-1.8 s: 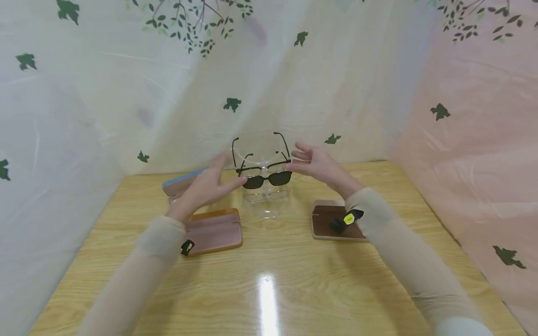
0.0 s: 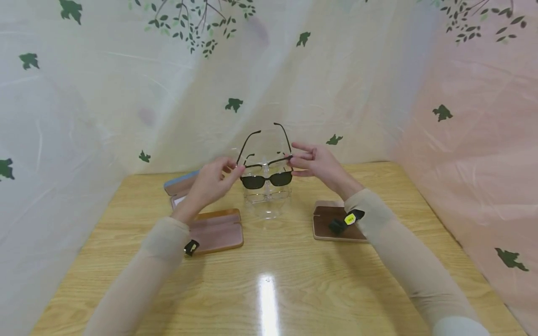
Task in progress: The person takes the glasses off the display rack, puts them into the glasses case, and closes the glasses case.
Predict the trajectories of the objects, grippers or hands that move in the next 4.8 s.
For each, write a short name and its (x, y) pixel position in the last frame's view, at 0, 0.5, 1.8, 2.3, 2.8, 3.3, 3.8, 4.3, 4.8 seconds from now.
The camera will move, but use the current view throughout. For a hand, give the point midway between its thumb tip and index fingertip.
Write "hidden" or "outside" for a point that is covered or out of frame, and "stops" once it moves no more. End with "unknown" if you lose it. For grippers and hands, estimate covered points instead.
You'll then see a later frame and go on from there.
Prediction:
black half-rim clear-lens glasses: (265, 164) (266, 163) (281, 191) (279, 191) (279, 192) (279, 193) (278, 195) stops
left hand: (242, 170) (243, 165) (254, 193) stops
right hand: (292, 152) (296, 151) (311, 181) (306, 181) (305, 183) (304, 187) (302, 193) stops

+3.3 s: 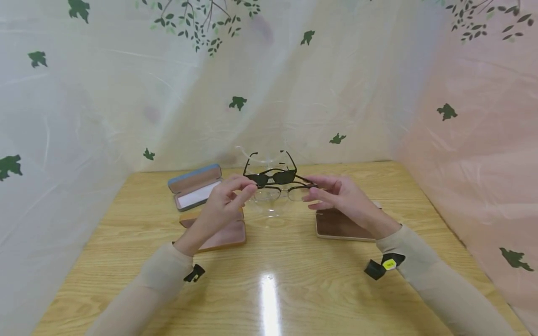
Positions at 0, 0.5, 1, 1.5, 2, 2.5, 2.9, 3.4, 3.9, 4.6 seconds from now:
black half-rim clear-lens glasses: (282, 190) (281, 193) (282, 194) (283, 195) (291, 198) (325, 212) (345, 220) (349, 220) (348, 222) (347, 224)
left hand: (257, 189) (256, 188) (258, 188) (259, 191) (266, 198) (302, 211) (321, 216) (327, 220) stops
right hand: (307, 185) (305, 191) (304, 191) (305, 192) (316, 195) (350, 209) (369, 218) stops

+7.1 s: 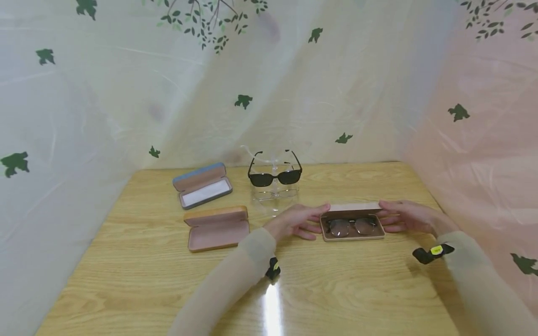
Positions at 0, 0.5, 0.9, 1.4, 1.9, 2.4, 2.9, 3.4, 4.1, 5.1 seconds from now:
pale pink glasses case with brown lining: (352, 222) (352, 224) (351, 225) (350, 226) (352, 228) (347, 234) stops
left hand: (327, 212) (329, 215) (328, 218) (327, 223) (326, 224) (321, 209) (283, 163) (249, 148) (252, 169) (255, 172)
right hand: (381, 205) (376, 210) (377, 213) (377, 221) (377, 219) (376, 188) (348, 170) (319, 161) (309, 168) (303, 172)

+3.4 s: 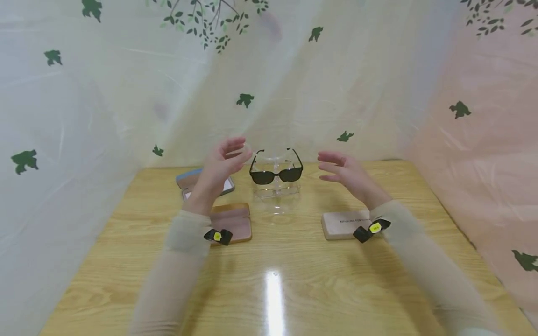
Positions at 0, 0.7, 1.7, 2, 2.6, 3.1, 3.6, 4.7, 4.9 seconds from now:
black sunglasses: (277, 175) (277, 175) (277, 175) (277, 175) (276, 174) (277, 179) (276, 195) (279, 217) (280, 219)
left hand: (250, 146) (254, 167) (257, 170) (256, 170) (255, 169) (255, 171) (251, 192) (253, 206) (253, 206)
right hand: (320, 159) (310, 166) (304, 170) (302, 170) (302, 170) (305, 172) (306, 187) (312, 213) (311, 213)

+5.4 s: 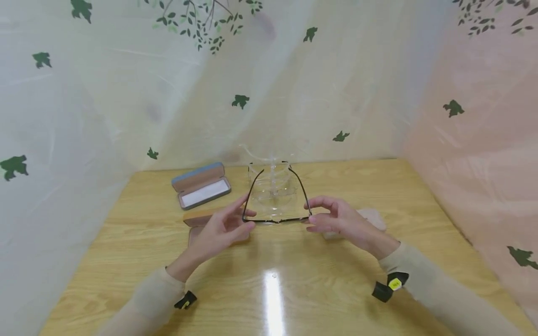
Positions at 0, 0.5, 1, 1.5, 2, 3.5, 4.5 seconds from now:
black sunglasses: (277, 221) (277, 223) (281, 224) (281, 224) (284, 231) stops
left hand: (251, 209) (253, 211) (264, 222) (262, 220) (266, 228) (267, 227) (262, 227)
right hand: (307, 213) (308, 215) (307, 208) (308, 205) (307, 209) (306, 228) (303, 227)

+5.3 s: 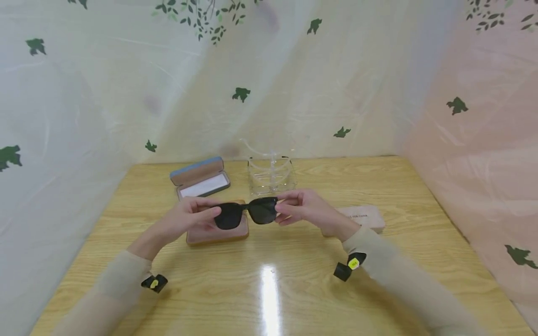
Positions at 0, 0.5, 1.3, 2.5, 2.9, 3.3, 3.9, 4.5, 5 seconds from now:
black sunglasses: (245, 211) (223, 224) (217, 225) stops
left hand: (223, 210) (201, 225) (195, 227) (195, 227) (193, 223) (189, 214) stops
right hand: (275, 205) (250, 217) (243, 221) (245, 218) (244, 214) (244, 203) (243, 202) (242, 207) (242, 208)

